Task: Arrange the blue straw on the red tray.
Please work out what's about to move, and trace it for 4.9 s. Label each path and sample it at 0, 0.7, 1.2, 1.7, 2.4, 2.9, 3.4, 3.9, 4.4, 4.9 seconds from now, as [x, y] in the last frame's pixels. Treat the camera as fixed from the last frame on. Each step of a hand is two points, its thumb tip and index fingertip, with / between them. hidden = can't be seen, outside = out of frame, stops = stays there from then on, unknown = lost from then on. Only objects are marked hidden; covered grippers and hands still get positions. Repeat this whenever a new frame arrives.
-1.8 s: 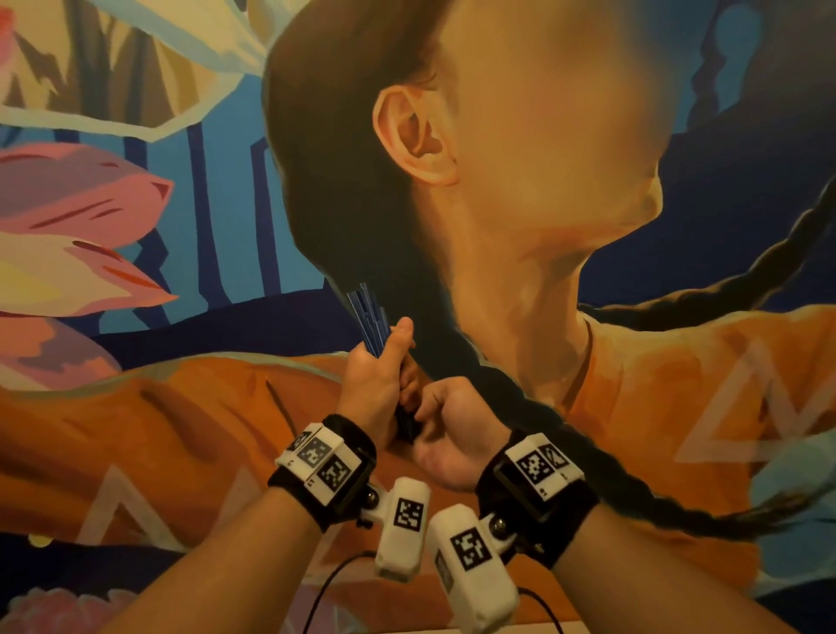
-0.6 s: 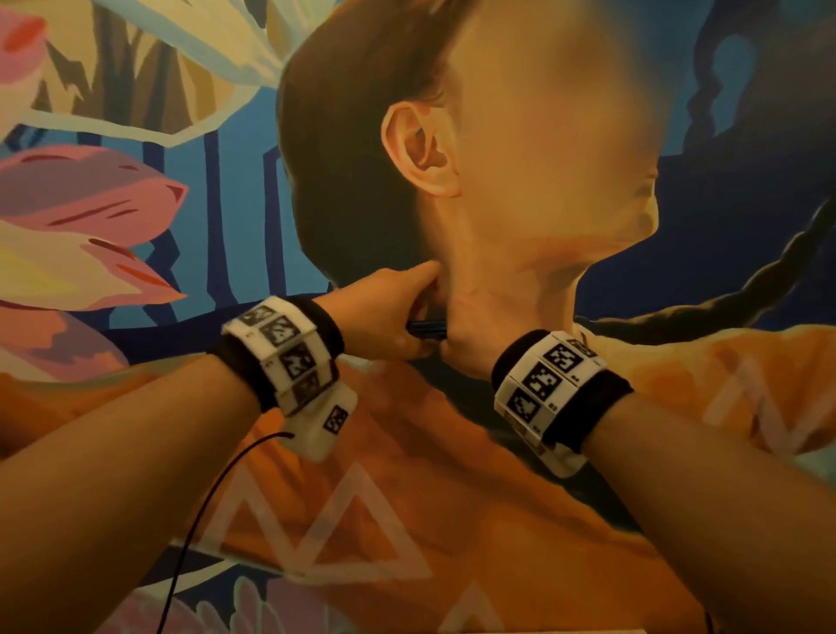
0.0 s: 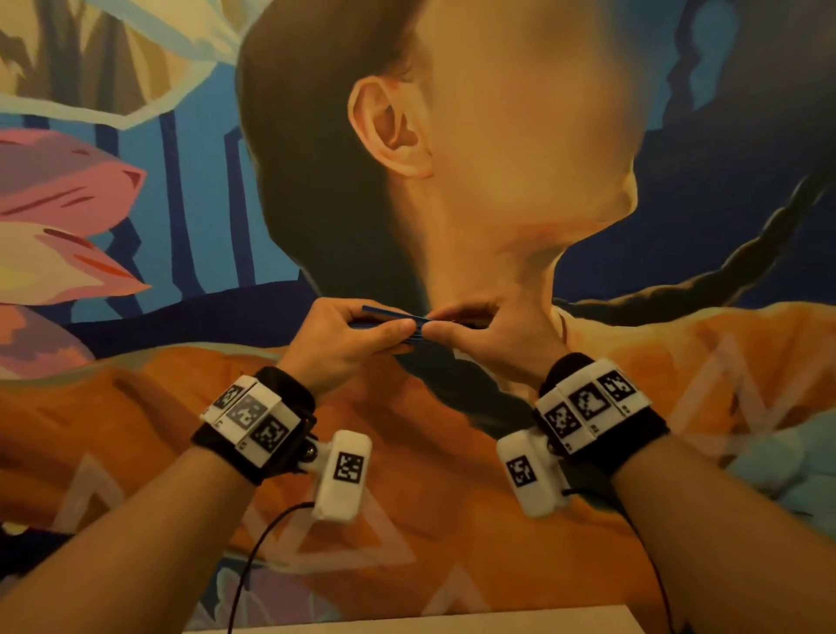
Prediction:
bundle of blue straws: [422, 323] [433, 317] [417, 325] [425, 326] [415, 341] [422, 340] [421, 380] [432, 570] outside outside
left hand: [410, 325]/[414, 318] [430, 297]/[426, 302] [420, 298]/[412, 312] [397, 284]/[405, 326] [389, 296]/[397, 330] [393, 309]/[405, 341] [396, 348]/[397, 381] [424, 531]/[428, 561] outside outside
right hand: [421, 328]/[421, 322] [461, 275]/[449, 291] [430, 347]/[434, 344] [419, 334]/[424, 306] [443, 353]/[435, 361] [424, 320]/[427, 327] [425, 403]/[428, 407] [438, 613]/outside outside outside

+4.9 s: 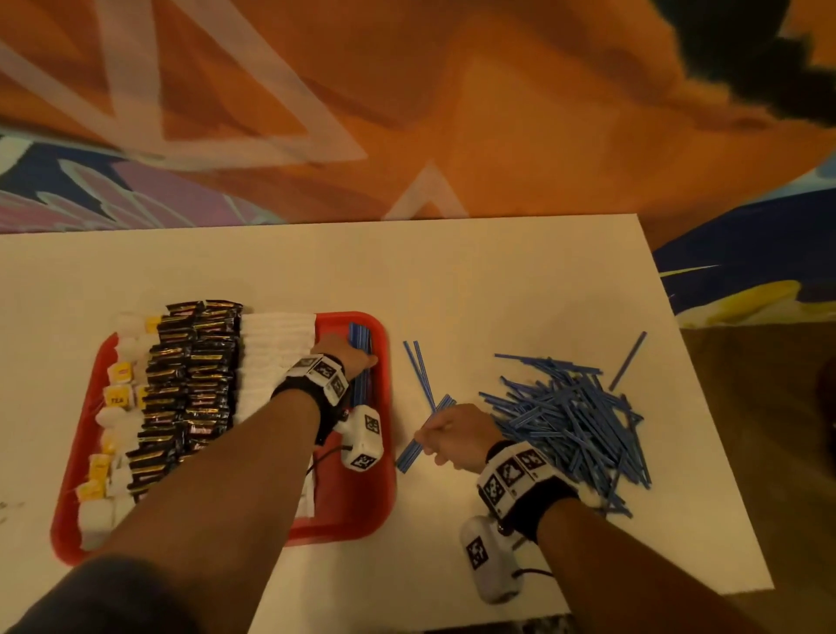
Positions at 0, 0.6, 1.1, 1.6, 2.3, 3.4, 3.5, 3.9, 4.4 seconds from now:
bundle of blue straws: hidden hidden hidden hidden hidden [581, 432] [581, 433] [580, 424] [580, 410]
loose pile of blue straws: [572, 424] [572, 424] [572, 424] [572, 424] [547, 425] [546, 419] [546, 418] [540, 425] [522, 425]
left hand: [380, 357]/[350, 355] [360, 359]/[348, 364] [342, 363]/[353, 358] [360, 372]/[366, 369] [452, 402]/[439, 367] [563, 422]/[577, 406] [560, 420]/[573, 405] [561, 430]/[562, 403] [555, 426]/[562, 407]
right hand: [414, 431]/[419, 445] [394, 387]/[381, 380] [367, 375]/[358, 369] [377, 371]/[375, 363] [558, 440]/[572, 401] [629, 457]/[625, 430] [629, 455]/[625, 429] [633, 452]/[632, 424] [642, 387]/[633, 397]

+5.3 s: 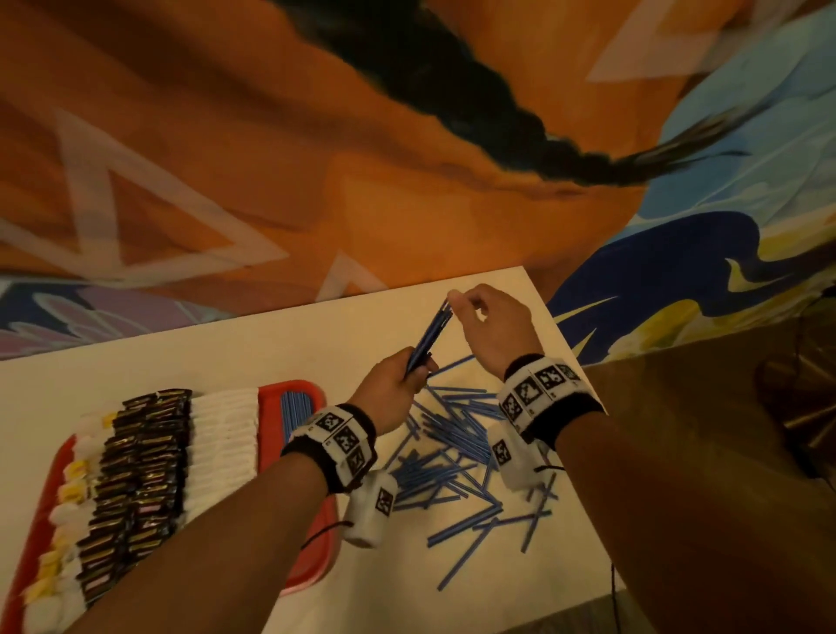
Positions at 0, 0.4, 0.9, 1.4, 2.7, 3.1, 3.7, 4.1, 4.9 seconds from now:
bundle of blue straws: [418, 357] [364, 334] [151, 123] outside hidden hidden outside outside outside
left hand: [421, 361]/[433, 370] [377, 327]/[394, 340] outside/[231, 62] unknown
right hand: [454, 285]/[458, 305] [350, 220]/[368, 239] outside outside outside outside outside outside outside

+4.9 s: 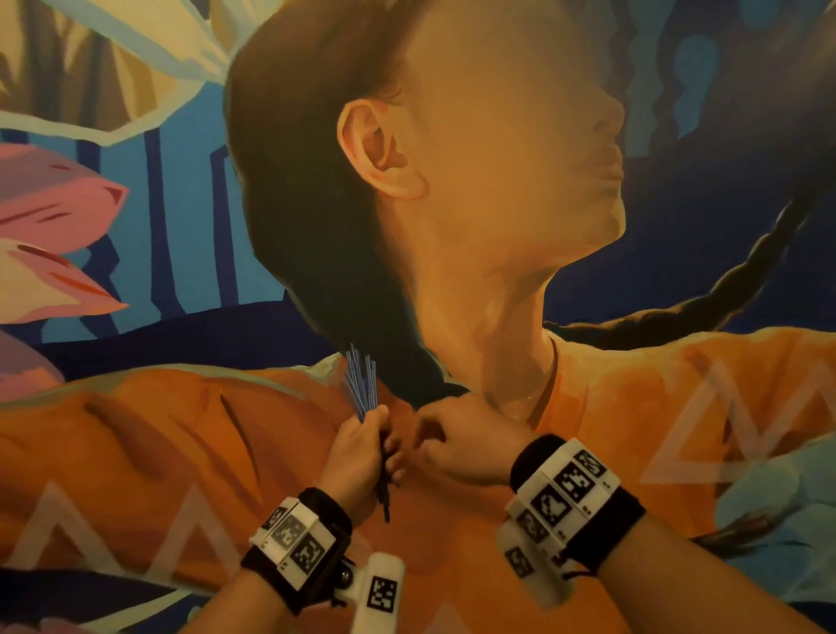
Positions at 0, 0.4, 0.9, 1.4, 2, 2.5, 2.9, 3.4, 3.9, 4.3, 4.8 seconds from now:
bundle of blue straws: [371, 425] [385, 426] [370, 413] [371, 420] [379, 413] [388, 412] [401, 382] [407, 378] [395, 380] [385, 374] [386, 361]
left hand: [388, 409]/[384, 432] [420, 424]/[392, 450] [399, 381]/[392, 416] [405, 405]/[399, 437] [373, 413]/[363, 426] [384, 417]/[387, 410] [398, 375]/[400, 366] [399, 368]/[404, 363] [397, 349]/[394, 363] [354, 335]/[363, 360] [363, 319]/[362, 355]
right hand: [421, 433]/[409, 438] [368, 340]/[366, 370] [403, 334]/[387, 348] [419, 405]/[364, 440] [387, 386]/[383, 413] [402, 404]/[410, 409] [407, 380]/[420, 382] [453, 298]/[415, 322] [412, 395]/[417, 408] [385, 391]/[383, 365] [386, 355]/[390, 358]

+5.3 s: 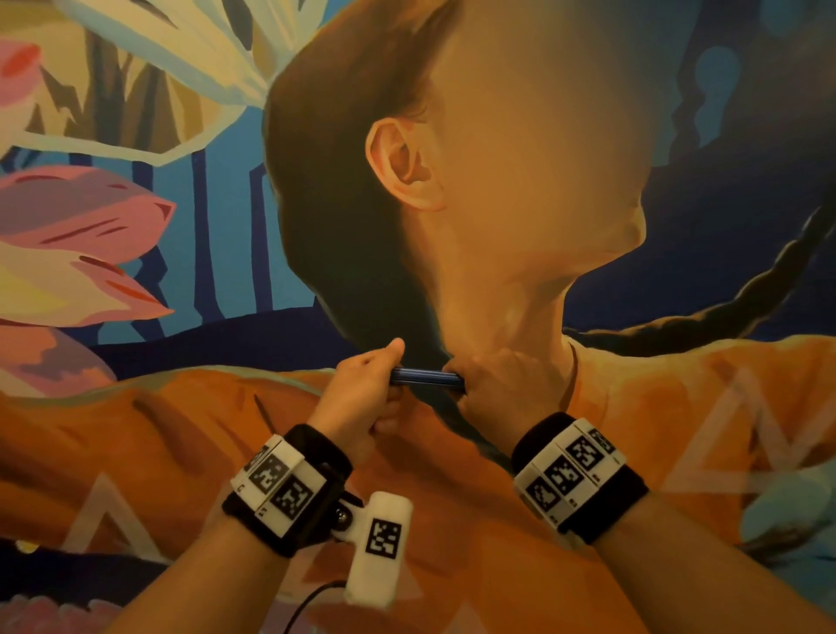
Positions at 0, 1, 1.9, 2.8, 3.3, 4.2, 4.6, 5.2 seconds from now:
bundle of blue straws: [421, 378] [422, 545] outside outside outside outside outside outside
left hand: [397, 343]/[406, 367] [431, 555]/[439, 543] outside outside outside outside outside outside
right hand: [435, 374]/[437, 373] [440, 597]/[434, 599] outside outside outside outside outside outside

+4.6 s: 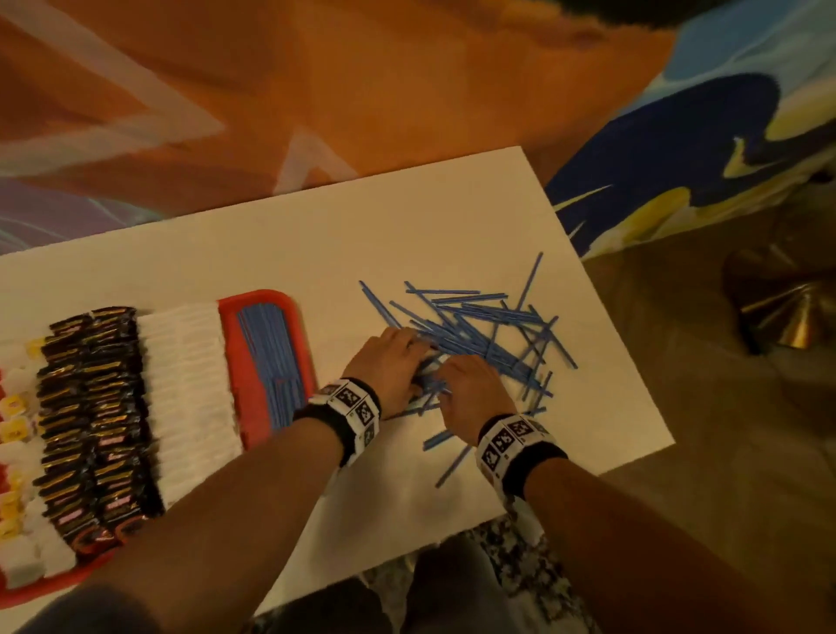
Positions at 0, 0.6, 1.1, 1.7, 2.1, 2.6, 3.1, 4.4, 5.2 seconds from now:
bundle of blue straws: [428, 376] [488, 358] [464, 342] [461, 317] [434, 271] [360, 198] [303, 198] hidden hidden
loose pile of blue straws: [470, 346] [477, 336] [451, 362] [451, 362] [451, 362] [451, 362] [451, 362] hidden hidden
left hand: [426, 388]/[435, 341] [468, 352]/[478, 335] [456, 338]/[456, 328] [434, 335]/[456, 311] [423, 281]/[431, 277] [366, 196]/[384, 193] [308, 187]/[329, 148] unknown
right hand: [444, 392]/[438, 370] [515, 375]/[509, 361] [529, 355]/[522, 338] [527, 261]/[528, 276] [539, 164]/[527, 165] [390, 133]/[388, 140] [302, 158]/[300, 166] unknown

